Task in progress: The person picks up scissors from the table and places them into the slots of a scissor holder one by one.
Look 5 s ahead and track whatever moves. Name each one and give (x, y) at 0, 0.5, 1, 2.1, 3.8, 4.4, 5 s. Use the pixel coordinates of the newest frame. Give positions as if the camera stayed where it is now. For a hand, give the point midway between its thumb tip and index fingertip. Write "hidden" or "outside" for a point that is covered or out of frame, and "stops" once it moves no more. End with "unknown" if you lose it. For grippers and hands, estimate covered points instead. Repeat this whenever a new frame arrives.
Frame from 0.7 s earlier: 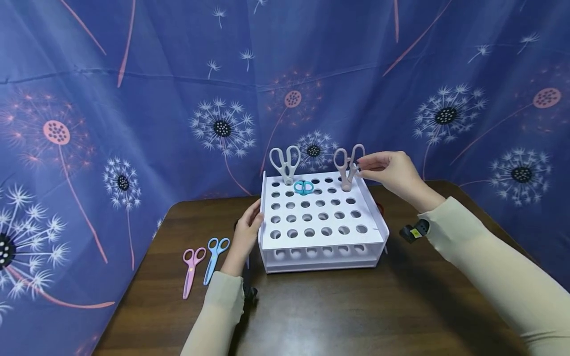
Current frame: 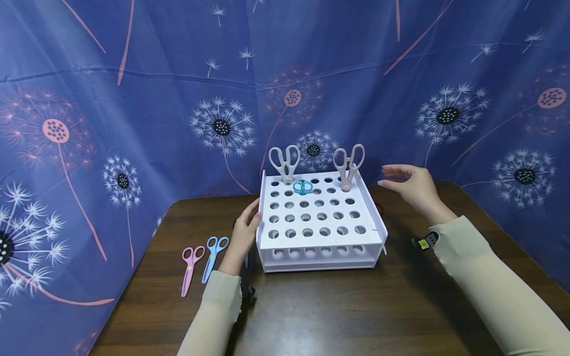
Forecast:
right hand: (387, 175) (389, 183) (388, 186) (382, 202) (385, 208) (392, 205) (398, 203)

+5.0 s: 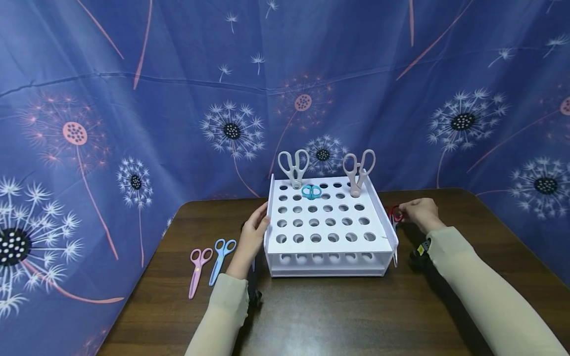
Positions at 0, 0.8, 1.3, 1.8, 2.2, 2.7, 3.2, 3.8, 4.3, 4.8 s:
red-handled scissors: (394, 223) (396, 219) (399, 217) (404, 214) (405, 211) (406, 209) (407, 205) (408, 201) (411, 194) (416, 188)
right hand: (409, 210) (413, 202) (417, 202) (423, 195) (425, 192) (426, 187) (431, 182) (434, 180) (442, 173) (449, 166)

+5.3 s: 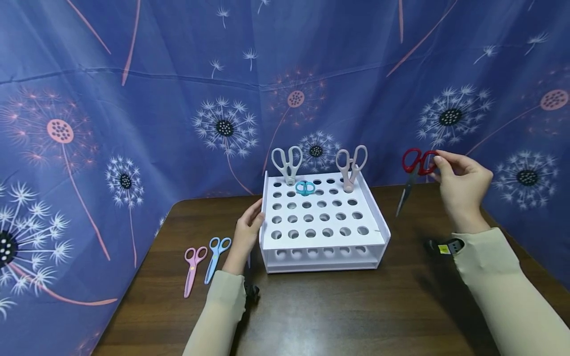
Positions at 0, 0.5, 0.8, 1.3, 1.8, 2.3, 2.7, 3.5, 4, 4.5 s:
red-handled scissors: (413, 175) (416, 164) (414, 157) (407, 153) (398, 149) (387, 147) (382, 151) (372, 155) (364, 157) (356, 158)
right hand: (444, 153) (448, 141) (447, 133) (440, 128) (430, 125) (420, 122) (414, 126) (402, 133) (393, 135) (383, 136)

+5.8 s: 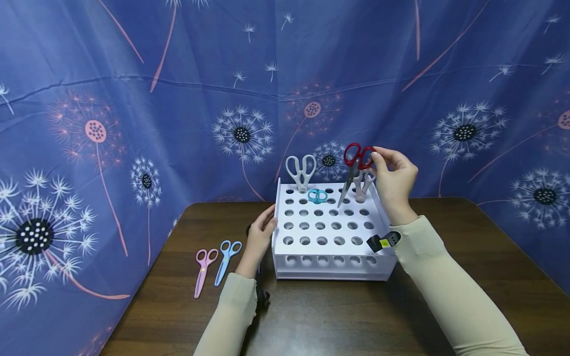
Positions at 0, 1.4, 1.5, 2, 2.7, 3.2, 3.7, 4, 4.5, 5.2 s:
red-handled scissors: (354, 168) (327, 170) (326, 171) (315, 172) (304, 172) (297, 173) (292, 182) (292, 187) (288, 193) (287, 199)
right hand: (381, 148) (351, 151) (349, 152) (339, 152) (326, 154) (317, 156) (310, 167) (308, 174) (304, 178) (302, 187)

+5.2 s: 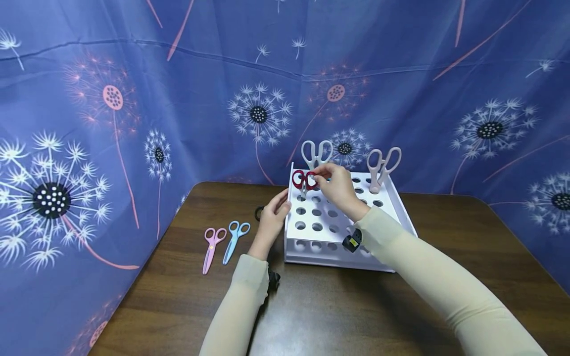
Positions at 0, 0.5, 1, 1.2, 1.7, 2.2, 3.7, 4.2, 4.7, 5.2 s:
right hand: (320, 175) (320, 179) (317, 178) (317, 177) (316, 177) (320, 175) (323, 179) (341, 176) (364, 174) (395, 175)

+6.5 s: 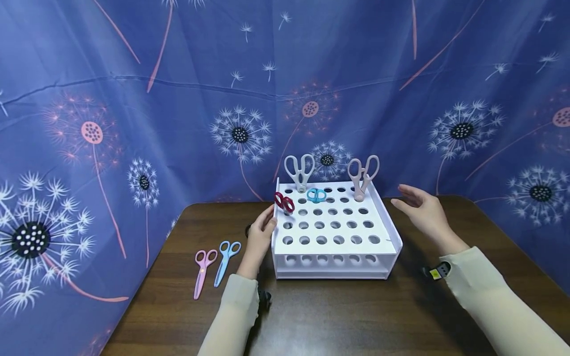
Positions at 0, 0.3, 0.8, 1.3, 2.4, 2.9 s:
right hand: (404, 192) (405, 193) (398, 199) (392, 202) (389, 207) (389, 208)

